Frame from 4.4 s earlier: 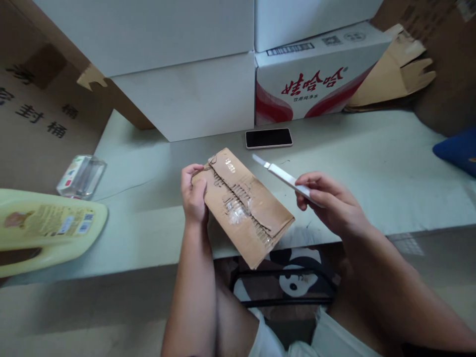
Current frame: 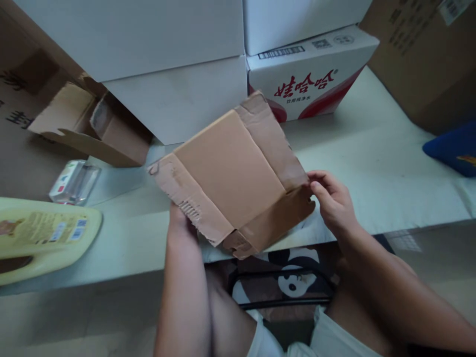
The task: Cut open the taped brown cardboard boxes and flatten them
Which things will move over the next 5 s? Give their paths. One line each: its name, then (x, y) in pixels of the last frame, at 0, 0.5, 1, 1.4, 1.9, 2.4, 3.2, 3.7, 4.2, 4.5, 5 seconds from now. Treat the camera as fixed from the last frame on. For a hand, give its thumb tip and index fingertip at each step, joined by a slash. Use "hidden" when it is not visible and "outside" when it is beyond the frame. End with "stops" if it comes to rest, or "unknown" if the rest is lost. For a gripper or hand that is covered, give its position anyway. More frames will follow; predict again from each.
taped brown cardboard box: (232, 177) (243, 181) (442, 135) (366, 81) stops
taped brown cardboard box: (100, 127) (100, 127) (100, 127) (100, 127) (100, 127) (107, 131) (256, 197) (255, 196) (253, 184) (252, 176) (240, 196)
right hand: (308, 183)/(303, 178) (285, 215)/(285, 218) (452, 187)/(450, 198) (353, 143)/(355, 142) (244, 180)/(243, 175) (97, 165)/(89, 156) (272, 208)/(292, 187) (299, 193)/(290, 180) (297, 203)/(279, 187) (289, 206)/(279, 186) (279, 214)/(268, 207)

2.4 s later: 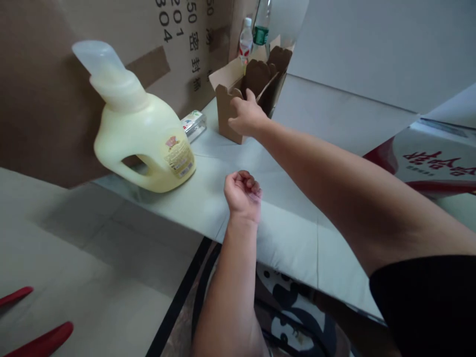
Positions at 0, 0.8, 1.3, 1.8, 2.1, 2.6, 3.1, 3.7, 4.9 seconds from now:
taped brown cardboard box: (239, 101) (384, 236) (356, 230) (362, 218) (365, 211) (355, 223) (323, 235) (321, 235) (319, 233)
white utility knife: (377, 241) (377, 241) (377, 241) (377, 241) (377, 241) (377, 241) (374, 236) outside (470, 308)
left hand: (238, 173)/(243, 178) (344, 196)/(341, 196) (337, 186)/(347, 186) unknown
right hand: (230, 123)/(227, 113) (411, 258)/(448, 252) (442, 260)/(417, 239) (450, 271)/(412, 241) (438, 268)/(429, 242) (417, 269)/(403, 254) (384, 250)/(386, 237) outside (441, 295)/(435, 293)

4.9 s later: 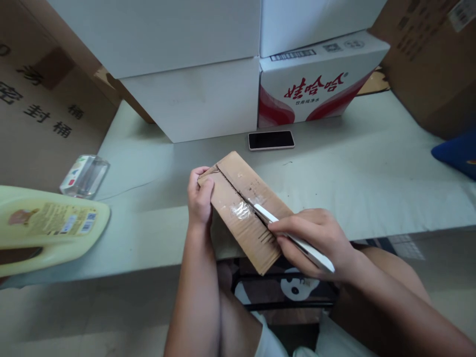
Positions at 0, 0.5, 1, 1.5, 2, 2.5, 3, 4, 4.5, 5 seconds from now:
taped brown cardboard box: (245, 211) (250, 214) (241, 210) (238, 200) (253, 184) (260, 181) (261, 183) stops
white utility knife: (294, 238) (317, 254) (323, 171) (305, 182) stops
left hand: (213, 178)/(210, 173) (216, 177)/(214, 174) (201, 174)/(201, 175) (195, 178)/(199, 177) (200, 175)/(202, 180) (197, 177)/(212, 173) (199, 173)/(225, 173) (200, 174)/(229, 177) stops
right hand: (282, 235)/(274, 238) (292, 246)/(282, 252) (308, 186)/(312, 166) (292, 205)/(277, 204) (289, 209)/(283, 184) (295, 211)/(289, 182) (293, 210)/(289, 179) (291, 208)/(288, 177) (290, 209)/(287, 176) (288, 210)/(282, 179)

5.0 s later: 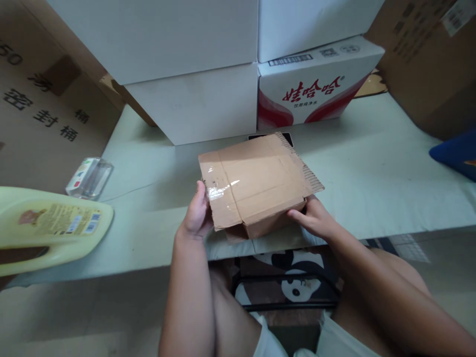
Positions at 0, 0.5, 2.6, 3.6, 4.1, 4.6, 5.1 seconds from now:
taped brown cardboard box: (259, 186) (257, 185) (246, 185) (329, 119) (369, 87) stops
taped brown cardboard box: (134, 104) (134, 104) (134, 104) (134, 104) (134, 104) (134, 104) (100, 150)
left hand: (201, 176)/(229, 176) (202, 180)/(230, 176) (187, 175)/(203, 178) (177, 183)/(184, 184) (166, 188)/(171, 191) (140, 201)/(139, 206) (125, 211)/(127, 215)
right hand: (286, 210)/(281, 181) (285, 204)/(291, 183) (294, 206)/(292, 209) unknown

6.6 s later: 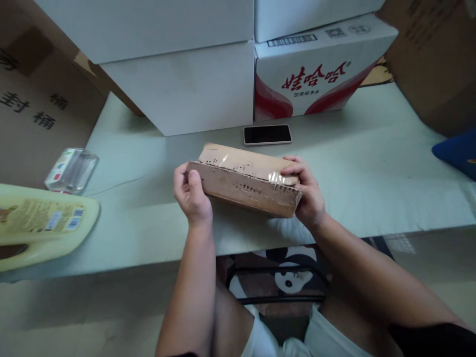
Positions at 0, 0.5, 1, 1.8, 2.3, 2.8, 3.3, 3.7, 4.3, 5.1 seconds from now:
taped brown cardboard box: (245, 180) (246, 180) (246, 180) (246, 181) (248, 182) (250, 182) (251, 181) (232, 175) (251, 155) (216, 189)
left hand: (192, 169)/(196, 168) (193, 170)/(196, 167) (193, 169)/(196, 168) (193, 171)/(195, 167) (193, 171)/(197, 167) (193, 170)/(197, 167) (200, 172)/(205, 160) (177, 174)/(182, 164) (207, 173)/(229, 186) (165, 179)/(155, 161)
right hand: (288, 186)/(280, 177) (288, 182)/(282, 177) (288, 181)/(281, 176) (289, 182)/(281, 176) (288, 183)/(282, 177) (290, 185)/(283, 179) (290, 182)/(283, 180) (293, 176)/(288, 160) (274, 196)/(270, 167) (262, 206)/(247, 198)

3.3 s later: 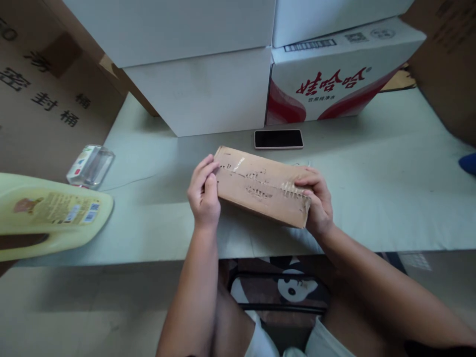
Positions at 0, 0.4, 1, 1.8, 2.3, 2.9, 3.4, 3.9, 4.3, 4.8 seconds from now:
taped brown cardboard box: (262, 186) (242, 179) (263, 160) (227, 193) (230, 198) (230, 199) (230, 199) stops
white utility knife: hidden (317, 185) (317, 185) (317, 185) (317, 185) (299, 176) (283, 189) (272, 186) (271, 187) (269, 189)
left hand: (212, 175)/(217, 163) (189, 175)/(195, 166) (219, 176)/(239, 189) (179, 180)/(170, 162) (193, 176)/(183, 168) (192, 175)/(189, 170) (192, 175)/(189, 169) (193, 175)/(191, 170) stops
right hand: (303, 190)/(295, 187) (306, 184)/(301, 167) (286, 203)/(283, 173) (274, 213)/(258, 203) (275, 201)/(267, 201) (279, 202)/(272, 190) (286, 198)/(279, 183) (280, 198)/(266, 193) (277, 199)/(268, 196) (275, 199)/(266, 198)

